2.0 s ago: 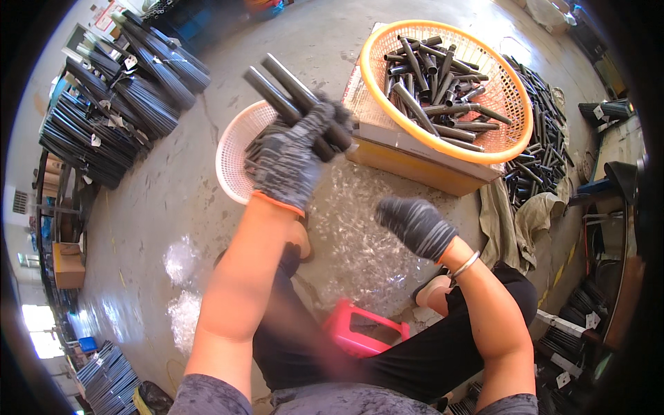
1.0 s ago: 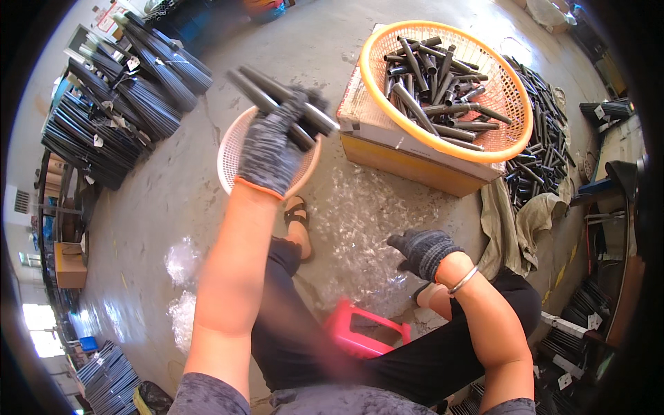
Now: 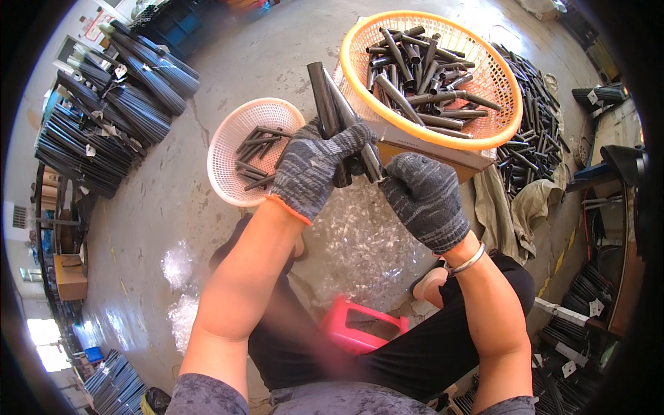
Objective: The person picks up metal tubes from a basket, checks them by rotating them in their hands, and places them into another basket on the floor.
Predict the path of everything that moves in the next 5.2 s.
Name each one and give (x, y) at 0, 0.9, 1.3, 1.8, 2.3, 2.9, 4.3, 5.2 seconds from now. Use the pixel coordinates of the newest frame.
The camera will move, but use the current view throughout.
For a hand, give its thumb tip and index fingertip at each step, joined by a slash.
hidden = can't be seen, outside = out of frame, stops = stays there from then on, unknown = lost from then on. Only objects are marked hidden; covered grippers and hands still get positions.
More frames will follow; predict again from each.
pair of black tubes: (342, 122) (315, 118) (306, 119) (329, 119) (335, 125) (346, 122) (335, 125) (318, 122)
left hand: (362, 132)/(363, 129) (327, 117)/(331, 117) (321, 123)/(329, 118) (344, 130)/(344, 127) (358, 132)/(357, 132) (375, 134)/(368, 131) (365, 137)/(363, 119) (338, 125)/(344, 110)
right hand: (387, 183)/(392, 176) (417, 213)/(419, 186) (471, 169)/(478, 161) (492, 144)/(496, 140) (426, 187)/(422, 172) (406, 182)/(402, 168) (413, 156)/(417, 155) (391, 166)/(397, 162)

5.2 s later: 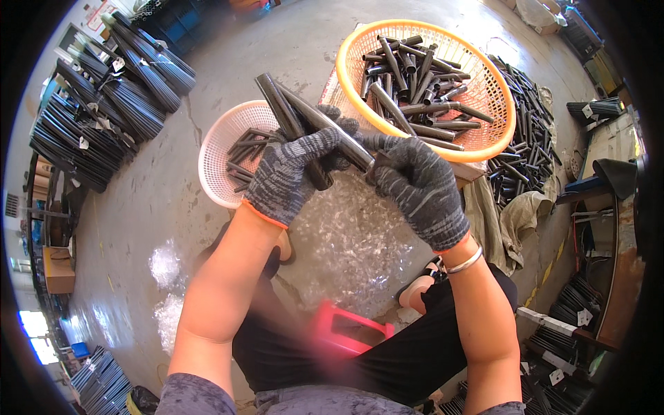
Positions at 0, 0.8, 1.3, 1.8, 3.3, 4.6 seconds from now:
pair of black tubes: (310, 129) (321, 133) (296, 124) (257, 120) (214, 128) hidden
left hand: (331, 133)/(337, 117) (343, 143)/(352, 121) (320, 123)/(323, 113) (280, 116)/(274, 106) (206, 105)/(207, 107) (364, 145)/(361, 126)
right hand: (381, 176)/(387, 172) (383, 174)/(393, 172) (370, 185)/(382, 187) (403, 196)/(412, 196) (395, 250)/(395, 247) (401, 246)/(397, 243)

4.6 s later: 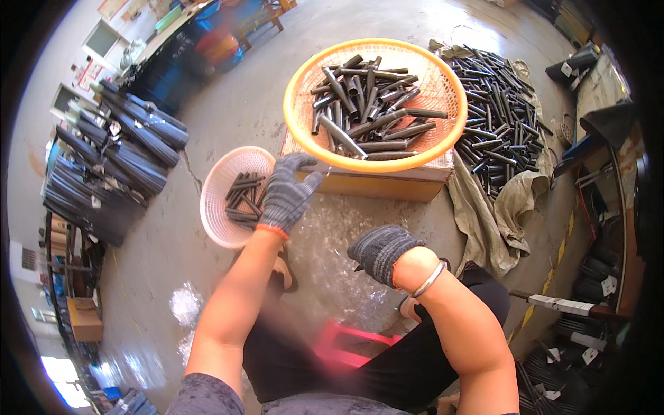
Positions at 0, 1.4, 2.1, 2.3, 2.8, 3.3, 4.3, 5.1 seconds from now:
pair of black tubes: hidden (321, 139) (294, 201) (290, 201) (310, 214) (313, 223) (313, 224) (305, 230)
left hand: (315, 176)/(310, 159) (305, 153)/(316, 130) (280, 207)/(286, 197) (277, 211)/(283, 197) (305, 236)/(309, 219) (321, 244)/(327, 236) (323, 238)/(331, 225) (319, 243)/(327, 229)
right hand: (369, 261)/(367, 257) (382, 247)/(386, 241) (455, 168)/(457, 162) (448, 166)/(449, 160) (331, 234)/(329, 170) (334, 197)/(333, 188) (329, 220)/(333, 212) (413, 119)/(406, 120)

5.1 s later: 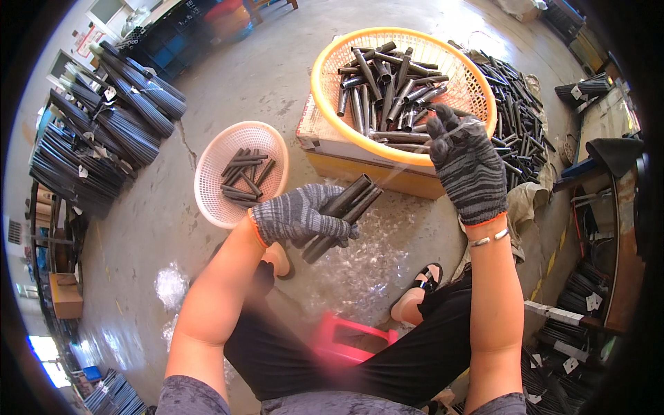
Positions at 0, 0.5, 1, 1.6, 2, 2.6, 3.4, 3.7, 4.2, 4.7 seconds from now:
pair of black tubes: (337, 218) (344, 227) (335, 231) (294, 218) (238, 153) (286, 182) (304, 190) (304, 176) (305, 184) (298, 177)
left hand: (353, 233)/(360, 219) (347, 246)/(364, 226) (343, 242)/(374, 180) (306, 172)/(332, 164) (219, 121)/(234, 117) (287, 140)/(308, 140) (312, 156)/(330, 163) (313, 153)/(331, 158) (312, 158)/(332, 161) (305, 159)/(325, 160)
right hand: (471, 119)/(463, 118) (367, 231)/(355, 189) (377, 212)/(372, 209) (396, 212)/(394, 214) (420, 263)/(422, 257) (320, 199)/(324, 194) (337, 182)/(335, 165) (377, 287)/(383, 282) (333, 183)/(332, 175) (376, 224)/(382, 214)

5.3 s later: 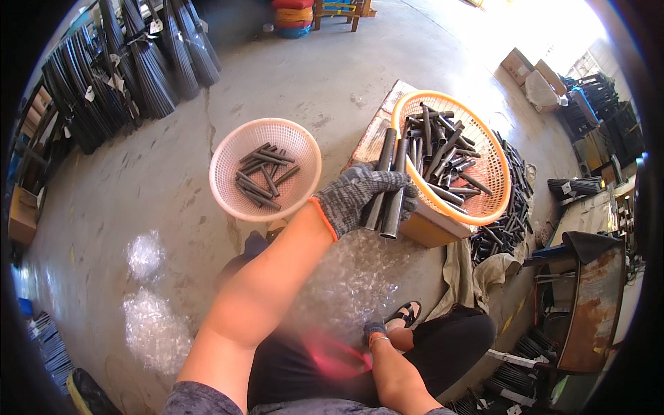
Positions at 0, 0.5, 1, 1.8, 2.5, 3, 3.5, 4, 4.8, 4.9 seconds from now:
pair of black tubes: (389, 184) (395, 185) (380, 176) (377, 166) (384, 153) (392, 162) (386, 160) (388, 157) (395, 159) (388, 153)
left hand: (410, 180)/(414, 187) (409, 182)/(418, 187) (392, 174)/(399, 181) (392, 172)/(398, 177) (397, 163)/(406, 167) (394, 165)/(408, 173) (390, 172)/(399, 177) (396, 169)/(405, 178) (398, 177)/(406, 184) (399, 176)/(407, 183)
right hand: (364, 309)/(366, 303) (371, 225)/(375, 209) (380, 255)/(381, 249) (371, 266)/(378, 256) (367, 307)/(371, 297) (367, 224)/(372, 210) (382, 240)/(388, 234) (356, 287)/(359, 286) (361, 269)/(362, 265) (358, 310)/(359, 305)

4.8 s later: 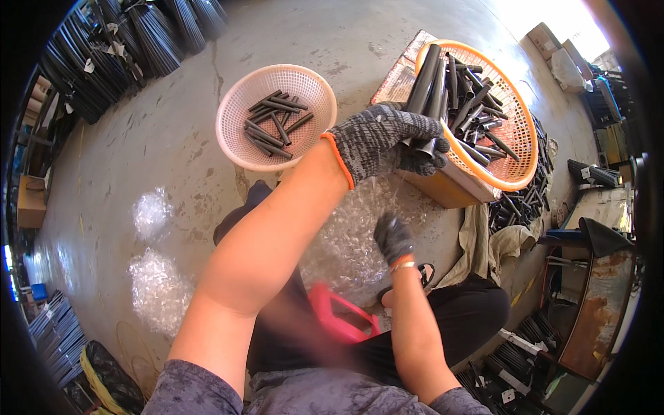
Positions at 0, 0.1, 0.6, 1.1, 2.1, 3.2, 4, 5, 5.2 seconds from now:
pair of black tubes: (426, 102) (418, 94) (432, 92) (423, 92) (430, 89) (364, 50) (389, 64) (379, 64) (375, 62)
left hand: (430, 123)/(437, 132) (431, 122)/(438, 131) (435, 119)/(447, 130) (442, 122)/(452, 132) (435, 131)/(442, 136) (412, 76)/(412, 74) (414, 94)/(411, 93) (407, 82)/(405, 84) (405, 79)/(404, 82)
right hand: (378, 225)/(379, 222) (372, 269)/(373, 264) (402, 152)/(402, 133) (382, 257)/(383, 246) (404, 201)/(403, 194) (379, 234)/(383, 237) (370, 205)/(370, 203) (364, 258)/(366, 254) (372, 233)/(383, 230)

